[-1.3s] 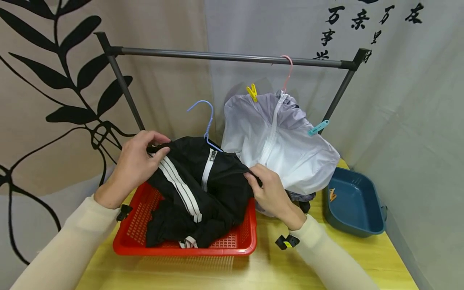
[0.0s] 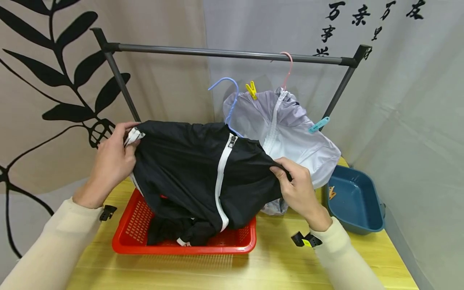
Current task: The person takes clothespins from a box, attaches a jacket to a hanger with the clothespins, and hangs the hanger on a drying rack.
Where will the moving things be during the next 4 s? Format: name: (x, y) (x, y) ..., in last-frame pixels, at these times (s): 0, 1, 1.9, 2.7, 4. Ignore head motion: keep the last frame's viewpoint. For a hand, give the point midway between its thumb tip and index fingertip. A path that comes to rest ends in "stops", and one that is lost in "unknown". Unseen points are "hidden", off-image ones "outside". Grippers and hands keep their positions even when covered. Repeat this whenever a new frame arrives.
blue clothes hanger: (229, 121) (219, 122) (225, 122) (224, 126) (217, 125)
left hand: (133, 133) (152, 154) (141, 149) (155, 152) (147, 154)
right hand: (264, 168) (258, 156) (271, 163) (270, 168) (296, 163)

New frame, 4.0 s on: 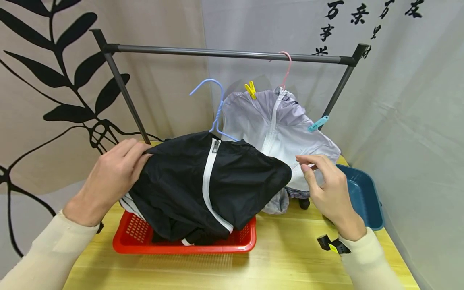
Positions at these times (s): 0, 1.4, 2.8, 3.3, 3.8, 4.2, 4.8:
blue clothes hanger: (217, 125) (210, 126) stops
orange clothespin: (331, 191) (331, 191) (333, 190) (337, 189) (341, 188) (344, 186) (349, 181)
left hand: (147, 154) (143, 160) stops
right hand: (295, 163) (342, 162) (328, 190) unknown

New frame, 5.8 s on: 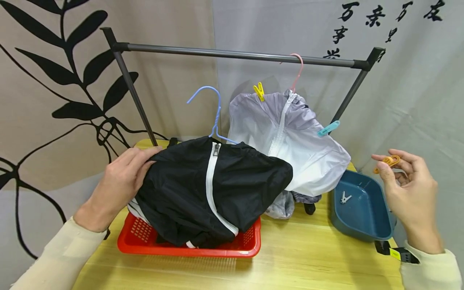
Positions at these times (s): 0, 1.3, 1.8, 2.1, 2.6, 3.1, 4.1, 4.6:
blue clothes hanger: (216, 129) (221, 130) (223, 130) (223, 130) (226, 121) (227, 127) (229, 132) (228, 131)
orange clothespin: (387, 164) (290, 151) (254, 149) (232, 145) (200, 141) (174, 142) (164, 148) (164, 149)
right hand: (378, 156) (284, 150) (248, 148) (225, 145) (191, 140) (169, 141) (156, 148) (157, 147)

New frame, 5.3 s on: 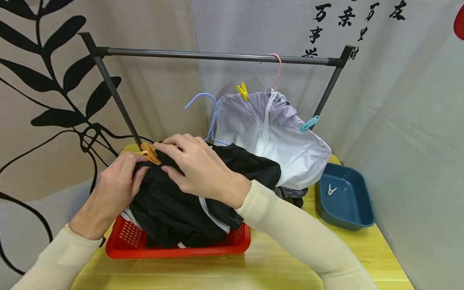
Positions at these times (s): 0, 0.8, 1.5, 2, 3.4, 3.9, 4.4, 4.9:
blue clothes hanger: (211, 131) (206, 132) (201, 132) stops
orange clothespin: (150, 154) (145, 155) (142, 156) stops
left hand: (143, 163) (139, 167) (136, 166) stops
right hand: (155, 157) (198, 174) (253, 172) (307, 153) (329, 178) (327, 186) (325, 190) unknown

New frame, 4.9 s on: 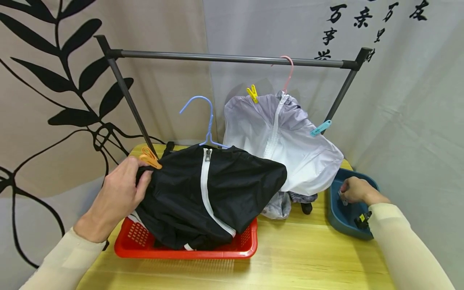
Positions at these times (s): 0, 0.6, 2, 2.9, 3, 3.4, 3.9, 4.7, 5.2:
white clothespin: (344, 195) (348, 191) (354, 173) (359, 159) (359, 159) (356, 158) (322, 165) (290, 159) (280, 158)

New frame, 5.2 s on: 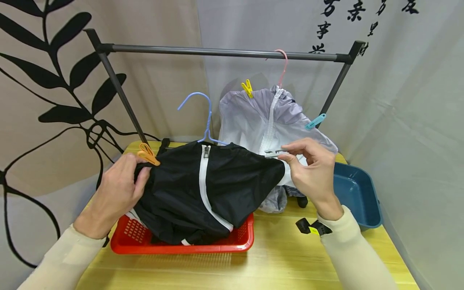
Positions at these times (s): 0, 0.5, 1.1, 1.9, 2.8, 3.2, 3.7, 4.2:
black jacket with white zipper: (201, 190) (200, 190) (202, 190) (202, 190) (202, 189) (200, 188) (201, 186) (204, 178)
blue clothes hanger: (207, 131) (208, 132) (211, 132) (210, 132) (209, 129) (207, 128) (206, 125) (217, 111)
orange clothespin: (148, 155) (147, 154) (149, 153) (150, 152) (148, 150) (147, 147) (149, 145) (158, 126)
white clothespin: (276, 153) (265, 155) (264, 156) (264, 155) (265, 153) (264, 155) (265, 152) (274, 144)
left hand: (142, 165) (143, 165) (144, 164) (144, 163) (142, 160) (142, 159) (142, 154) (136, 145)
right hand: (276, 152) (266, 152) (263, 151) (261, 149) (261, 168) (266, 169) (265, 161) (273, 155)

